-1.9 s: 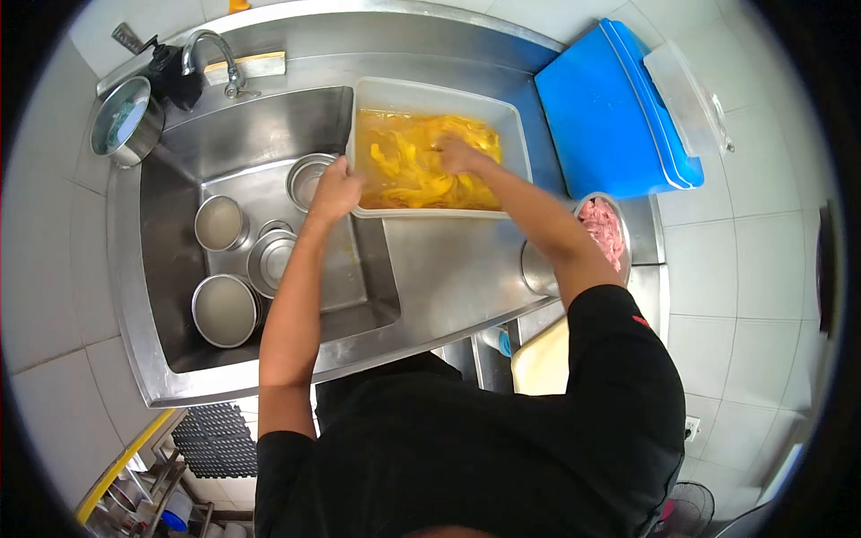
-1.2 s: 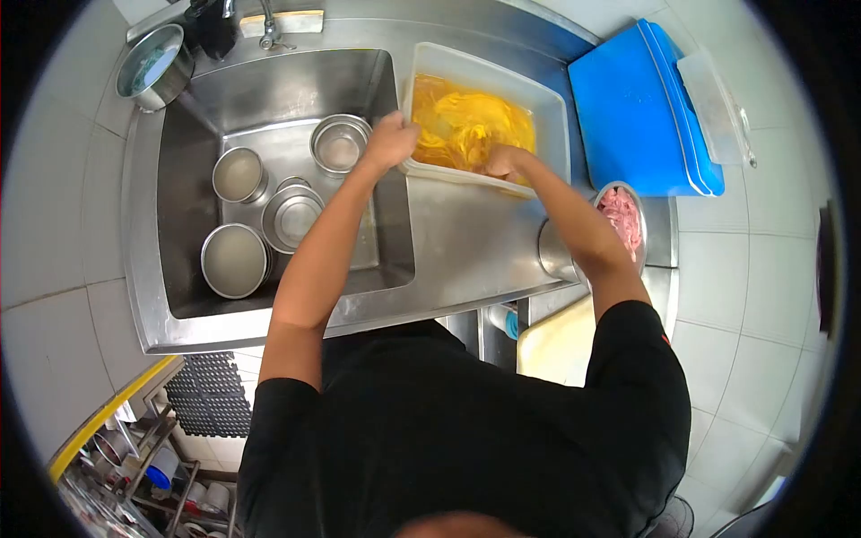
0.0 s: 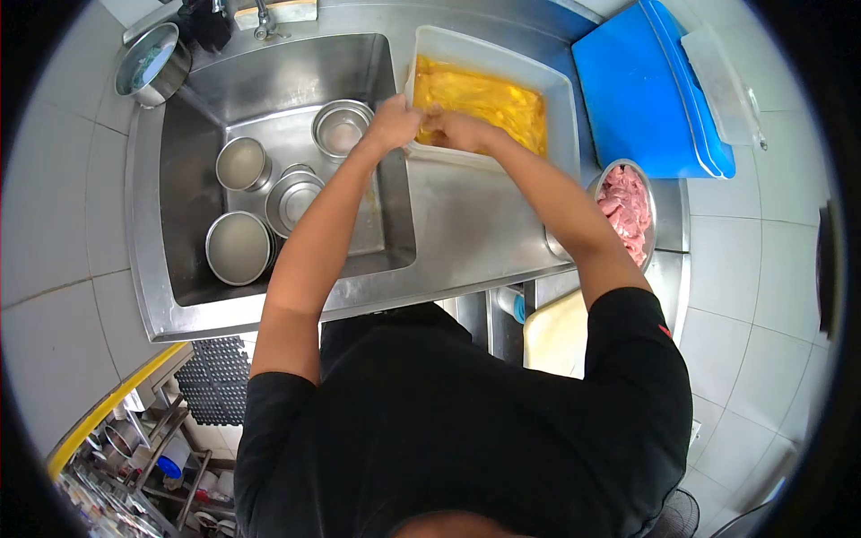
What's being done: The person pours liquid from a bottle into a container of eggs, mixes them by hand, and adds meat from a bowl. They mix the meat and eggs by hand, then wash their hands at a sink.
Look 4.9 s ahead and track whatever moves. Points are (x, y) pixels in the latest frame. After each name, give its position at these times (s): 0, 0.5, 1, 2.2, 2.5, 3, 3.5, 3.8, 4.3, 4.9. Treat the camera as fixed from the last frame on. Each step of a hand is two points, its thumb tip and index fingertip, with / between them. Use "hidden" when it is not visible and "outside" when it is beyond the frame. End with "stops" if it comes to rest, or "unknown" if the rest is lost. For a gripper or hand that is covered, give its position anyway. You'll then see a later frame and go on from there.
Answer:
left hand: (418, 112)/(413, 113) (419, 105)/(410, 112) (422, 103)/(410, 108) (422, 102)/(415, 107) (417, 105)/(407, 107) (422, 107)/(412, 108) (419, 106)/(407, 107) (417, 106)/(409, 110) (419, 107)/(406, 105) (421, 97)/(393, 92)
right hand: (434, 146)/(425, 132) (419, 121)/(418, 114) (424, 150)/(416, 153) (431, 113)/(427, 88) (479, 117)/(497, 98) (489, 137)/(505, 143) (482, 135)/(505, 136) (485, 135)/(514, 127) (480, 155)/(491, 154) (494, 116)/(495, 118)

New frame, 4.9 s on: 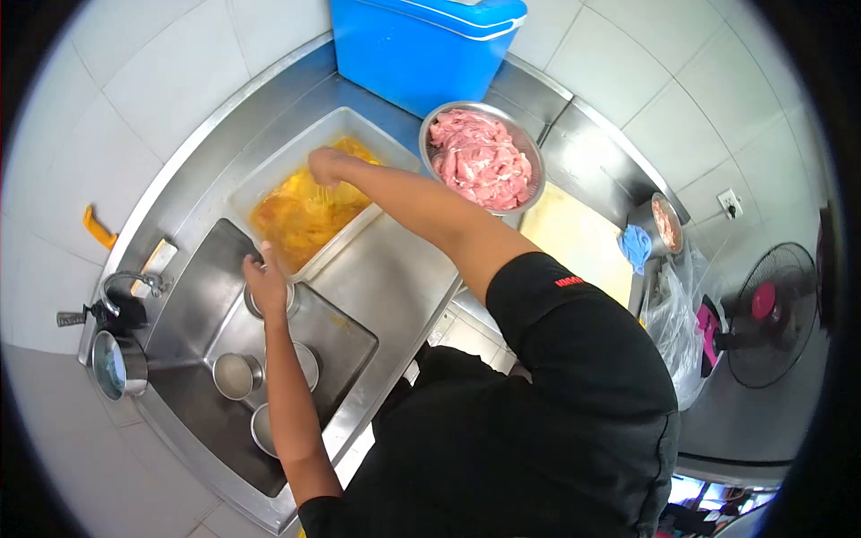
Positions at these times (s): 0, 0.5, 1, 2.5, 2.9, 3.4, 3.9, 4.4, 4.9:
steel colander bowl: (480, 159) (480, 159) (477, 159) (277, 173) (283, 164) (206, 218) (237, 340) (258, 302) (251, 300)
deep steel pot: (463, 199) (463, 199) (463, 199) (463, 199) (463, 199) (463, 199) (463, 199) (471, 183) (423, 229)
pile of raw pink meat slices: (479, 160) (479, 160) (475, 159) (292, 188) (313, 201) (307, 207) (310, 200) stops
left hand: (265, 247)/(253, 257) (406, 231)/(402, 225) (457, 189)/(449, 189) (270, 144)/(268, 136) (276, 150)/(277, 142) (146, 227)/(139, 218) (219, 382)/(219, 386) (260, 340)/(262, 343) (247, 366)/(250, 366)
right hand: (328, 193)/(332, 192) (469, 161)/(462, 153) (525, 140)/(533, 139) (315, 143)/(274, 160) (325, 149)/(316, 166) (321, 210)/(306, 178) (325, 194)/(330, 191) (497, 164)/(505, 158) (462, 209)/(459, 203)

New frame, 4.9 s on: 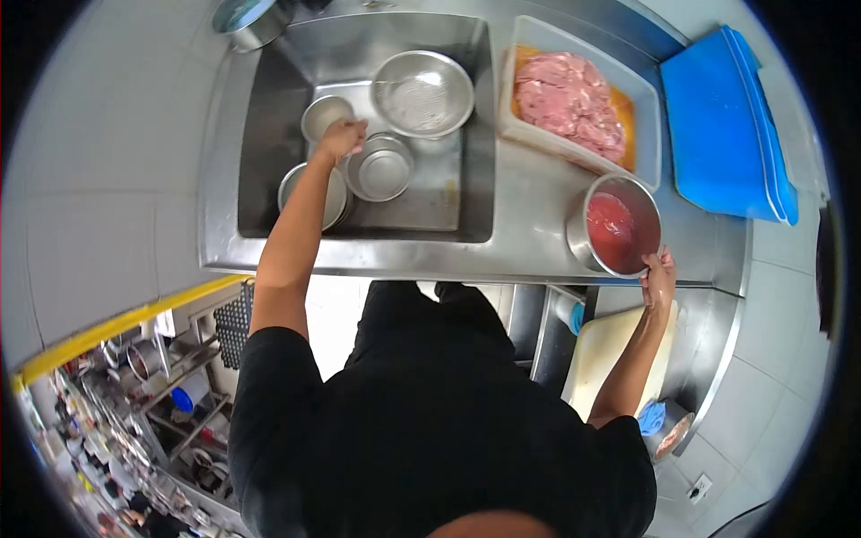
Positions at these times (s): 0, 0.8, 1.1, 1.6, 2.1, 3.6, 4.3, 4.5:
deep steel pot: (615, 226) (308, 125) (275, 129) (308, 109) (321, 117) stops
pile of raw pink meat slices: (569, 104) (569, 104) (569, 104) (569, 104) (569, 104) (555, 116) (566, 115) (564, 116)
left hand: (362, 126)/(361, 130) (209, 273)/(214, 266) (198, 287)/(204, 282) (205, 288)/(214, 286) (295, 206)/(302, 187) (517, 105)/(509, 81) stops
right hand: (647, 253)/(651, 247) (312, 114)/(313, 108) (278, 144)/(277, 142) (327, 97)/(336, 95) (438, 74)/(441, 70) (590, 73)/(575, 76) (552, 114)/(556, 87) (568, 122)/(573, 94)

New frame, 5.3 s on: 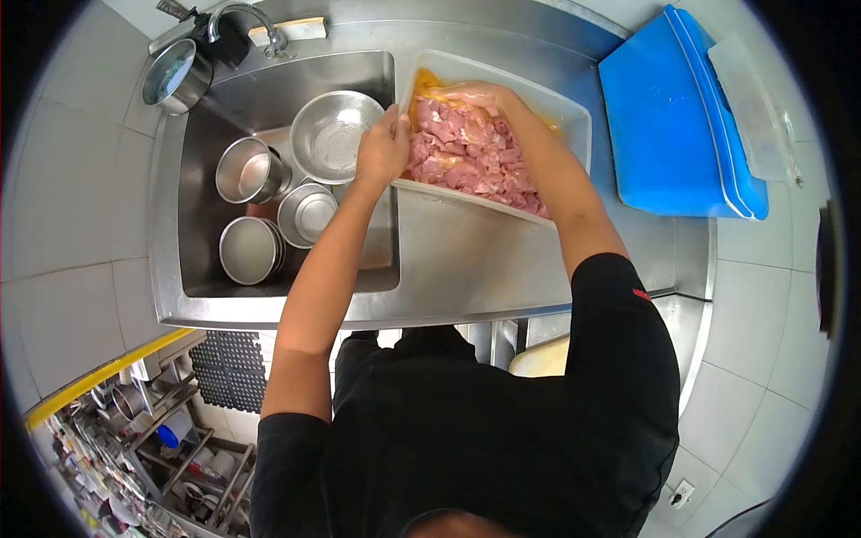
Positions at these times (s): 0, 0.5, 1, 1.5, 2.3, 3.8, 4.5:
pile of raw pink meat slices: (471, 151) (484, 157) (483, 157) (491, 161) (493, 157) (483, 149) (485, 150)
left hand: (405, 119)/(400, 112) (402, 118)/(401, 114) (404, 135)/(392, 119) (463, 90)/(455, 96) (493, 158)/(462, 124) (494, 102)/(485, 124) (457, 141)/(450, 105)
right hand: (441, 85)/(435, 92) (484, 183)/(475, 152) (493, 173)/(478, 158) (535, 101)/(524, 109) (521, 188)/(539, 149) (489, 125)/(487, 120) (507, 146)/(521, 128)

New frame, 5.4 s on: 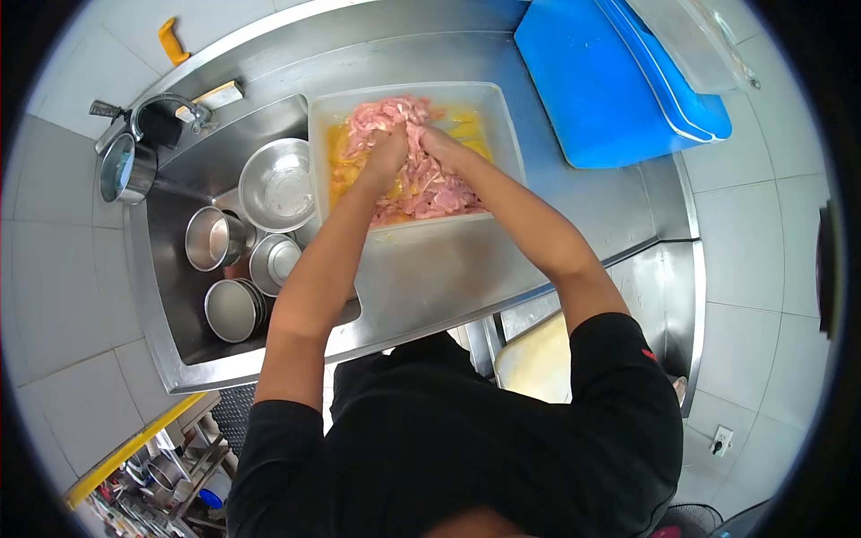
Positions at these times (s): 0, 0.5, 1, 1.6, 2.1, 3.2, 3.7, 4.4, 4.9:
pile of raw pink meat slices: (409, 156) (418, 165) (417, 179) (415, 158) (416, 153) (402, 156) (408, 162) (416, 162) (408, 160)
left hand: (400, 124)/(396, 136) (361, 125)/(347, 123) (400, 145)/(400, 146) (408, 137)/(429, 154) (403, 168)/(382, 122) (414, 159)/(405, 127) (376, 153)/(368, 118) (392, 162)/(392, 141) (422, 129)/(413, 145)
right hand: (405, 133)/(401, 127) (457, 102)/(457, 106) (438, 157)/(439, 155) (419, 161)/(413, 167) (447, 123)/(469, 95) (403, 136)/(393, 128) (470, 199)/(460, 158) (440, 135)/(440, 116) (413, 144)/(419, 133)

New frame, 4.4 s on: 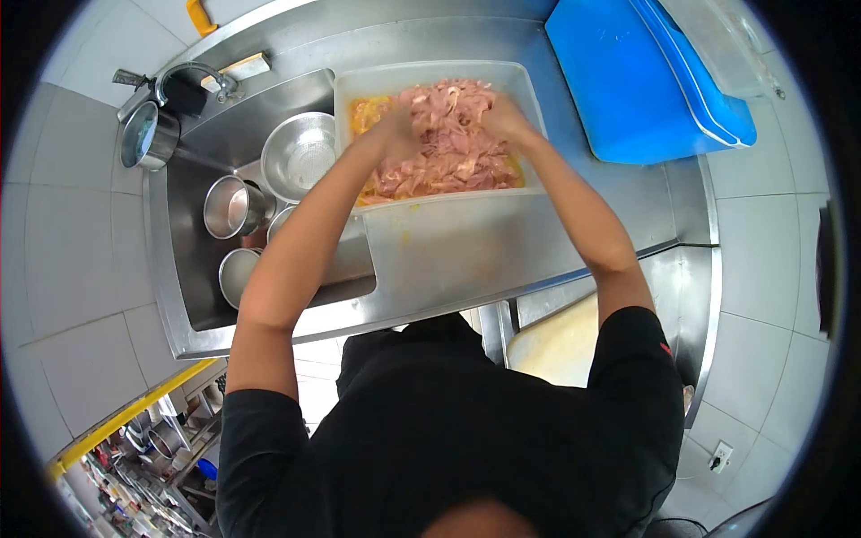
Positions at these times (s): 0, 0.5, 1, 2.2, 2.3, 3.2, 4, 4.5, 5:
left hand: (418, 138)/(418, 118) (449, 107)/(440, 123) (410, 193)/(395, 180) (414, 212)/(391, 204) (399, 228)/(391, 212) (418, 199)/(417, 183) (426, 121)/(437, 114) (434, 167)/(424, 134) (422, 152)/(436, 101)
right hand: (467, 115)/(468, 97) (439, 121)/(446, 112) (497, 182)/(508, 164) (496, 179)/(511, 182) (496, 180)/(510, 184) (443, 125)/(434, 123) (465, 119)/(454, 116) (429, 140)/(431, 114) (494, 150)/(497, 125)

